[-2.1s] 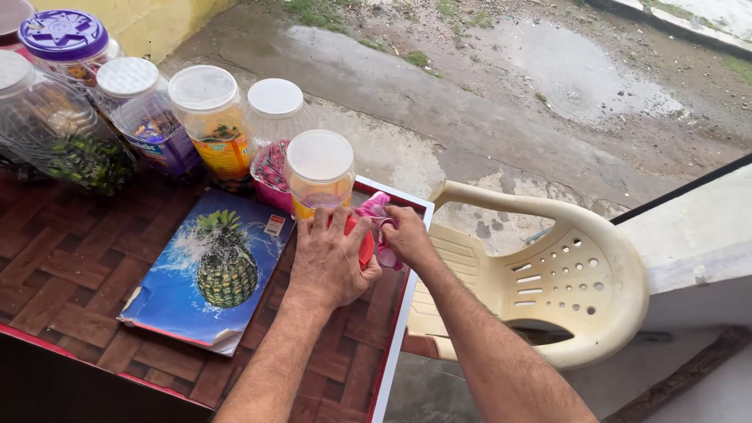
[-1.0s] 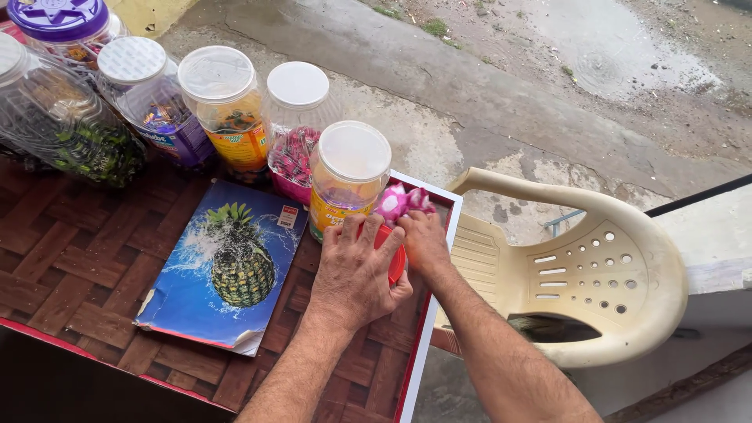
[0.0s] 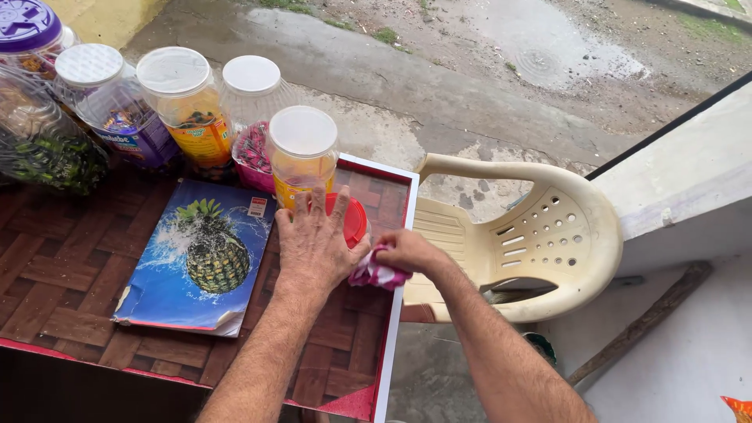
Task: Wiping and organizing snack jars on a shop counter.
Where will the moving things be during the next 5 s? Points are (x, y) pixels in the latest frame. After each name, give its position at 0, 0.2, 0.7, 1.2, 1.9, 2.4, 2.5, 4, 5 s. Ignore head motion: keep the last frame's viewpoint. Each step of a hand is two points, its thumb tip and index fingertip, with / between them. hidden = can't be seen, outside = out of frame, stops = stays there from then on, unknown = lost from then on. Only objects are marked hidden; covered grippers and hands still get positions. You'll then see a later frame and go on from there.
small clear jar with red lid: (348, 224) (347, 222) (355, 221) (362, 213) (350, 214) (306, 225) (295, 227) (90, 405) outside
pink and white cloth: (376, 270) (376, 256) (388, 247) (394, 214) (370, 223) (337, 241) (328, 245) outside outside
left hand: (366, 239)/(341, 188) (365, 241)/(334, 186) (374, 251)/(350, 182) (369, 247)/(334, 185) (343, 260)/(300, 193) (314, 288)/(246, 225) (309, 293)/(235, 233) outside outside
right hand: (380, 257)/(380, 253) (377, 241)/(371, 233) (372, 222)/(370, 203) (403, 184)/(400, 180) (351, 212)/(369, 200) (310, 240)/(327, 213) (301, 243)/(317, 215) outside outside

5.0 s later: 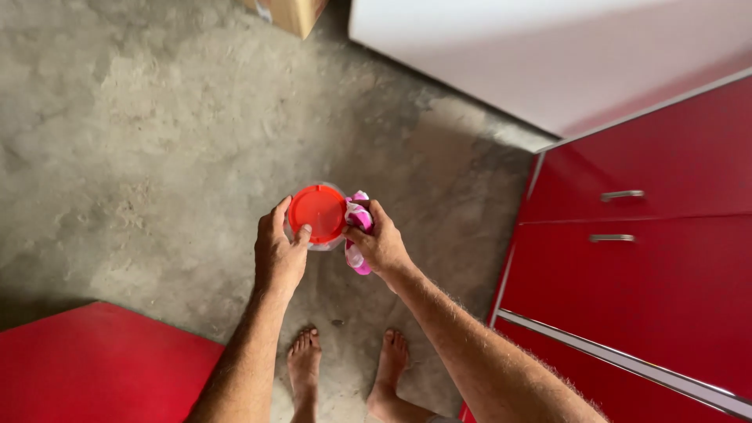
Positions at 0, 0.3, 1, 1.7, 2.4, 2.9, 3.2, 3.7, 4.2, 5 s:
small clear jar with red lid: (318, 216) (296, 208) (298, 209) (298, 209) (298, 209) hidden hidden hidden hidden hidden
pink and white cloth: (358, 227) (319, 189) (314, 214) (439, 353) outside outside outside hidden outside hidden
left hand: (307, 227)/(286, 199) (282, 199)/(259, 169) (276, 222)/(257, 189) (355, 316)/(351, 286) outside/(592, 404) outside outside outside outside outside
right hand: (343, 230)/(351, 211) (308, 191)/(316, 175) (311, 217)/(315, 197) (447, 350)/(450, 321) outside outside outside unknown

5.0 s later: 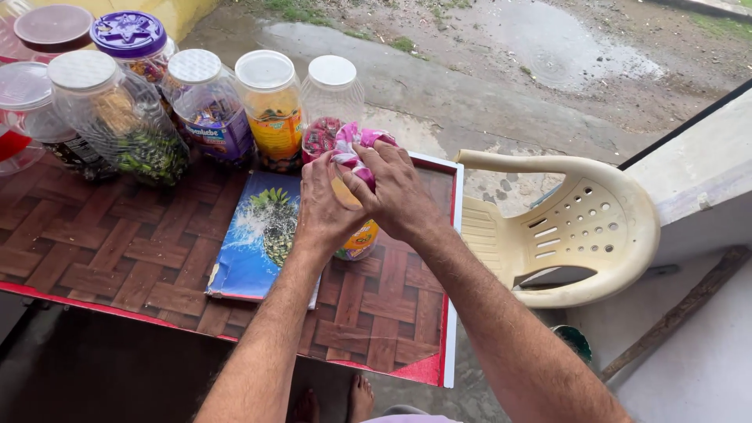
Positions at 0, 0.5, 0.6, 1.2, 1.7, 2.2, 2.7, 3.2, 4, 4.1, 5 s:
pink and white cloth: (357, 148) (350, 191) (345, 196) (355, 185) (352, 188) (371, 191) (364, 193) (357, 190) (364, 181) (362, 180) (386, 251)
white-lidded jar with yellow-orange label: (355, 221) (355, 263) (351, 267) (350, 263) (354, 269) (352, 266) (353, 271) (348, 267) (356, 253) (356, 251) (360, 247)
left hand: (367, 192)/(327, 150) (377, 234)/(337, 178) (374, 236)/(333, 176) (377, 249)/(329, 172) (383, 260)/(338, 187) (387, 268)/(327, 183) (382, 260)/(337, 187) (375, 253)/(331, 185) (391, 253)/(332, 177) (392, 253)/(336, 177) (379, 206)/(361, 170)
right hand: (346, 179)/(360, 146) (352, 220)/(342, 193) (346, 223)/(336, 208) (350, 217)/(353, 187) (352, 226)/(353, 183) (367, 228)/(369, 191) (359, 234)/(361, 196) (353, 235)/(350, 207) (370, 201)/(376, 178) (373, 198)/(372, 179) (389, 238)/(378, 239)

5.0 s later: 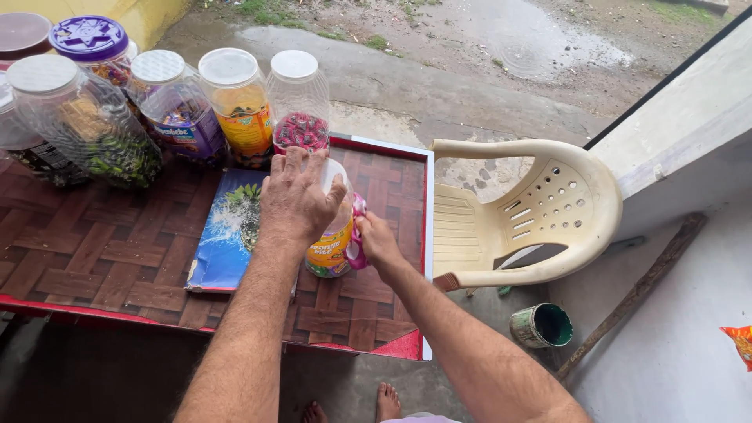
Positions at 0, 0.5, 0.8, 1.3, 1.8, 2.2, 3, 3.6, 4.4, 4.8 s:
pink and white cloth: (357, 233) (353, 223) (324, 151) (317, 150) (312, 155) (321, 162) (338, 196) (330, 191) (318, 184) (324, 173)
white-lidded jar with yellow-orange label: (330, 229) (325, 227) (321, 229) (319, 230) (313, 228) (305, 221) (315, 216) (329, 245) (315, 238) (317, 236)
left hand: (340, 184)/(321, 150) (337, 176)/(314, 150) (318, 169)/(291, 148) (311, 171)/(286, 151) (298, 167)/(275, 150) (304, 170)/(275, 142) (323, 212)/(308, 145) (327, 186)/(284, 161) (293, 172)/(270, 168) (300, 168)/(275, 166)
right hand: (360, 219)/(349, 222) (357, 208)/(349, 210) (336, 168)/(327, 160) (332, 170)/(323, 157) (329, 191)/(323, 161) (326, 197)/(324, 183) (341, 193)/(339, 180) (340, 189)/(330, 196) (325, 194)/(320, 178) (324, 196)/(319, 175)

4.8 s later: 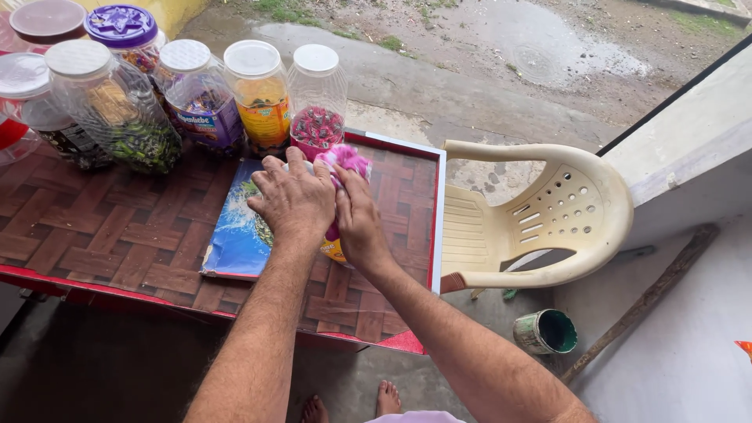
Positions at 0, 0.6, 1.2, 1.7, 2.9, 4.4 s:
pink and white cloth: (343, 167) (325, 192) (343, 184) (343, 180) (333, 184) (358, 235)
left hand: (319, 161)/(294, 158) (281, 182)/(271, 186) (327, 196)/(292, 155) (322, 162)/(273, 156) (320, 170)/(289, 155) (314, 176)/(288, 162)
right hand: (342, 190)/(337, 169) (326, 205)/(321, 186) (346, 186)/(341, 174) (342, 194)/(340, 175) (336, 196)/(337, 175) (365, 224)/(363, 222)

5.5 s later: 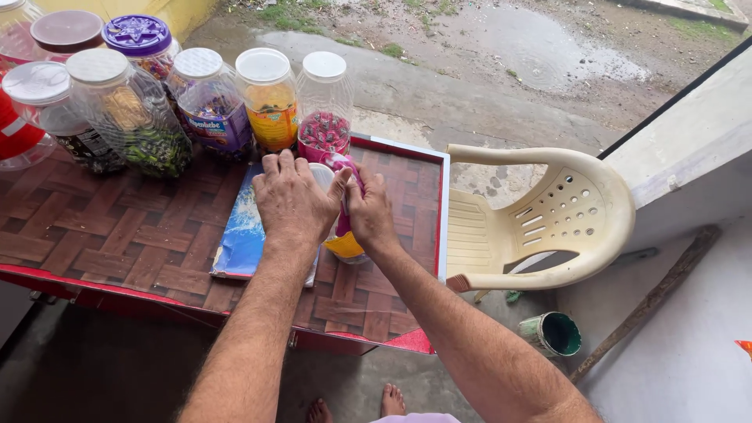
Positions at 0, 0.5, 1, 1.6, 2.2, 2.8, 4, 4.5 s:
pink and white cloth: (343, 179) (340, 167) (328, 166) (324, 159) (330, 178) (338, 193) (366, 162) (353, 126)
white-lidded jar with yellow-orange label: (338, 223) (337, 223) (327, 222) (327, 216) (319, 208) (320, 209) (351, 224) (362, 219)
left hand: (352, 169)/(301, 168) (329, 157)/(318, 155) (311, 163)/(297, 147) (307, 162)/(292, 150) (301, 162)/(286, 153) (299, 161)/(282, 147) (356, 167)/(325, 155) (363, 172)/(336, 138)
right hand: (352, 173)/(350, 161) (352, 178)/(339, 168) (341, 186)/(335, 171) (342, 183)/(331, 167) (336, 191)/(334, 170) (345, 197)/(341, 182) (364, 180)/(366, 157) (353, 147)/(343, 132)

